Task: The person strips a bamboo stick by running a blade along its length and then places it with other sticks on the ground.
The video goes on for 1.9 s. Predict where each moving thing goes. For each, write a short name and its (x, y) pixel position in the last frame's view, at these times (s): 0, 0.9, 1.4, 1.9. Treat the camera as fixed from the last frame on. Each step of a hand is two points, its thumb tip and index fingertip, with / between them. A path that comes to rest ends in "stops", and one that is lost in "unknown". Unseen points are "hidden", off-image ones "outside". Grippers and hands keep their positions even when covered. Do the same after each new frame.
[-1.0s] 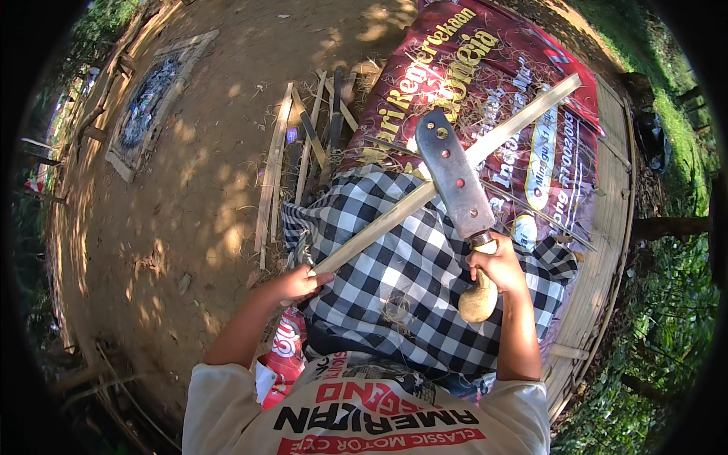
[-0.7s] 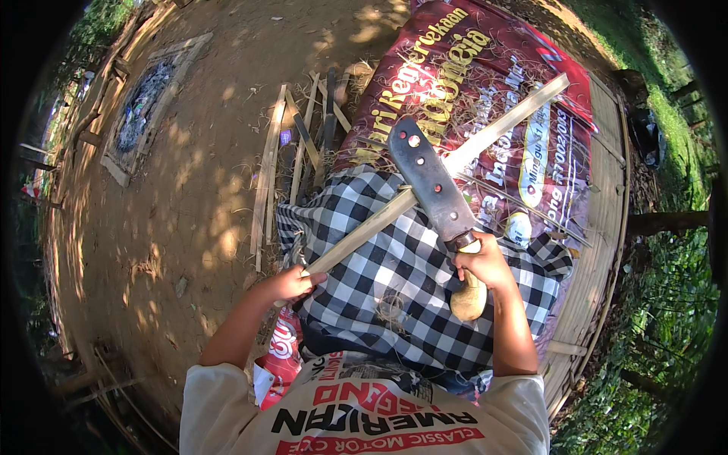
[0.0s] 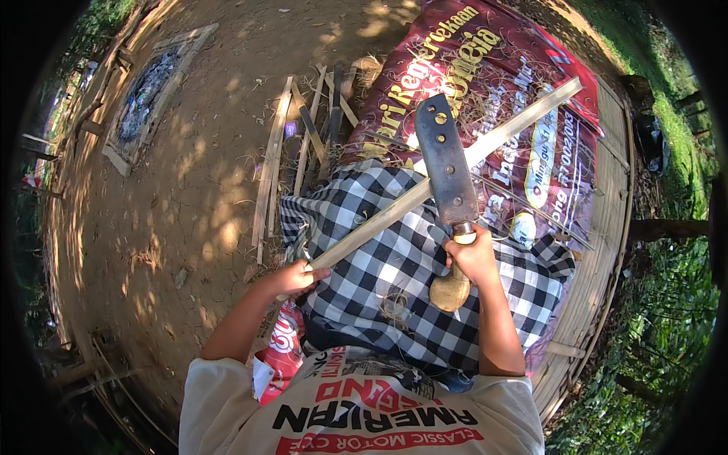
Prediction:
right hand: (448, 239)/(451, 236) (450, 248)/(450, 243) (454, 253)/(454, 245) (449, 246)/(451, 241)

